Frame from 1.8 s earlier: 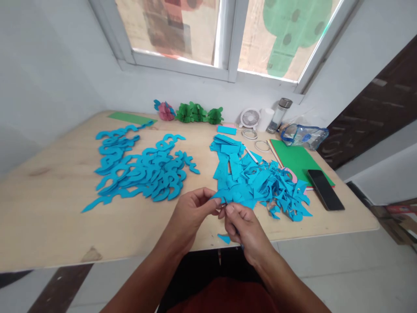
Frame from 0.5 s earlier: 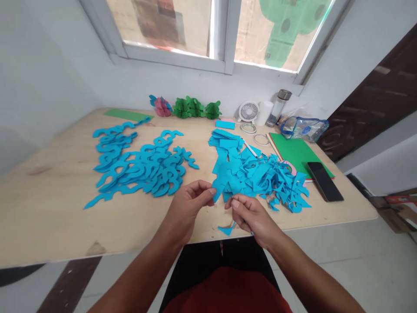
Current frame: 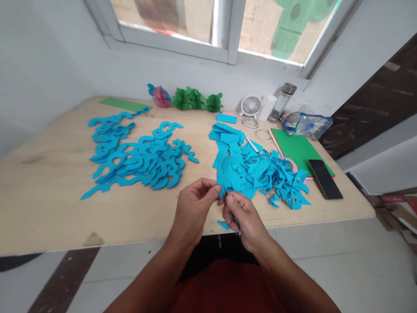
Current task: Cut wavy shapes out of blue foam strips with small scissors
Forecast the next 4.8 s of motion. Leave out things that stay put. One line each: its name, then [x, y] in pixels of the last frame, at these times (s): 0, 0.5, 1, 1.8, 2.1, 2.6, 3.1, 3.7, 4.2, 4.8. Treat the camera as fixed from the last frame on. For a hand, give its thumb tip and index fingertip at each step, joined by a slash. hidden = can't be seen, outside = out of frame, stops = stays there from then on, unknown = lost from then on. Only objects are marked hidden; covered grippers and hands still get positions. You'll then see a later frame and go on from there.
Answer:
blue foam wavy cutout: [226, 177] [225, 177] [226, 177] [225, 177] [225, 177] [224, 178] [223, 180] [220, 179] [219, 179] [216, 178]
right hand: [227, 195]/[220, 206] [225, 194]/[220, 206] [226, 193]/[221, 206] [226, 194]/[223, 208] [227, 194]/[223, 208] [227, 196]/[223, 211] [228, 198]/[225, 213] [226, 198]/[225, 216] [227, 199]/[224, 215] [228, 200]/[224, 212]

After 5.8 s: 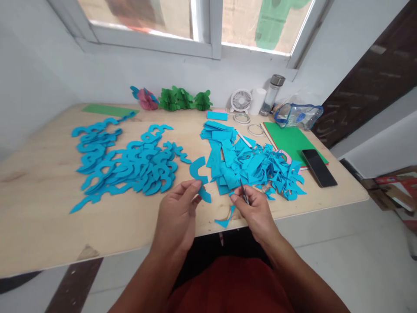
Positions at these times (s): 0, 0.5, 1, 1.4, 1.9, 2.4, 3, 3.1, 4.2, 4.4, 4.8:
small scissors: [245, 195] [232, 219] [260, 169] [257, 179] [251, 194] [249, 193] [249, 193] [249, 194] [248, 193] [248, 193] [237, 191]
blue foam wavy cutout: [199, 179] [178, 199] [176, 189] [167, 167] [161, 177] stops
blue foam rectangular strip: hidden hidden hidden hidden hidden hidden hidden [214, 163] [214, 163] [213, 165] [221, 180]
pile of blue foam wavy shapes: [131, 163] [131, 163] [131, 163] [131, 163] [131, 163] [131, 163] [122, 163] [121, 161] stops
left hand: [204, 184]/[201, 188] [180, 203]/[178, 206] [177, 193]/[174, 196] [171, 172]/[167, 168] [202, 174]/[201, 169] [204, 172]/[204, 173] [154, 186]/[156, 188] [149, 187]/[151, 189] [212, 177]/[213, 175] [205, 177]/[208, 179] [207, 197]/[211, 193]
right hand: [232, 196]/[234, 202] [237, 223]/[229, 215] [257, 174]/[255, 172] [251, 179]/[250, 169] [243, 191]/[240, 188] [242, 191]/[240, 187] [243, 192]/[240, 187] [243, 192]/[240, 187] [241, 194]/[238, 189] [242, 193]/[239, 188] [232, 187]/[228, 188]

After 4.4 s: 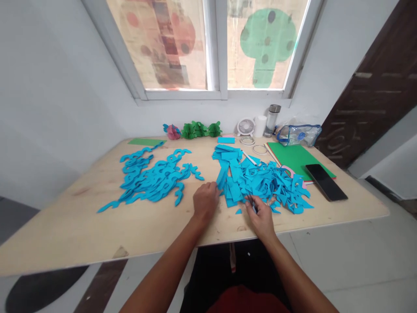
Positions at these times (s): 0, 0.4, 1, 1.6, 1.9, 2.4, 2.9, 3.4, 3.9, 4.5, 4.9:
small scissors: [252, 203] [241, 199] [227, 179] [228, 166] [228, 171] [219, 174] stops
blue foam rectangular strip: [222, 180] [227, 191] [220, 182] [210, 159] [205, 156] [204, 159] stops
left hand: [215, 190]/[217, 192] [214, 204]/[218, 200] [215, 185]/[215, 186] [214, 165]/[210, 169] [213, 159]/[210, 163] [214, 160]/[211, 166] [213, 162]/[210, 168] stops
right hand: [246, 203]/[244, 199] [235, 195]/[233, 198] [220, 182]/[225, 189] [218, 163]/[221, 168] [225, 159]/[220, 165] [219, 163]/[215, 174] stops

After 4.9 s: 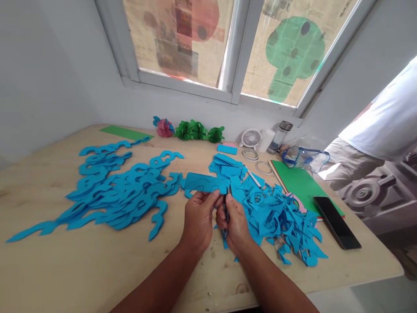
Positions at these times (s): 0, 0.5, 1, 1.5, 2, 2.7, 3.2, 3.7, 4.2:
left hand: [222, 192]/[217, 195] [222, 192]/[218, 198] [223, 193]/[219, 199] [224, 193]/[217, 201] [224, 193]/[219, 199] [224, 193]/[216, 204] [224, 194]/[218, 202] [222, 192]/[217, 206] [223, 192]/[215, 205]

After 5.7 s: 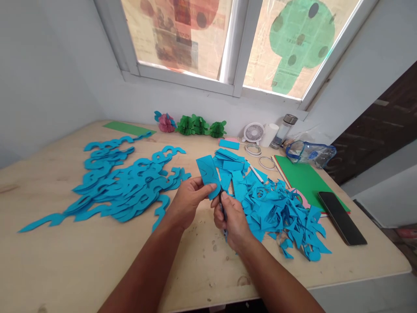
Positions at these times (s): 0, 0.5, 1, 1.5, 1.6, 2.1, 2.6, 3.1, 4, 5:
blue foam rectangular strip: [209, 176] [210, 177] [212, 176] [214, 178] [214, 178] [215, 178] [215, 177] [215, 177] [216, 180] [218, 181]

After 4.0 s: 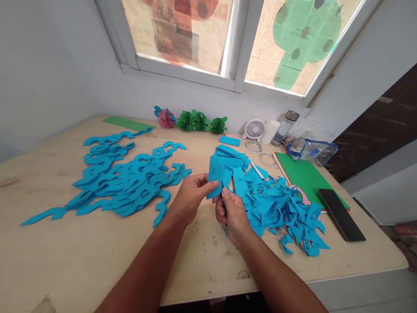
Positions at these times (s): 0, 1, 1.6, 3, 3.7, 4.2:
left hand: [222, 182]/[220, 188] [220, 183]/[215, 189] [219, 185]/[212, 192] [219, 183]/[213, 188] [218, 183]/[212, 188] [220, 182]/[216, 187]

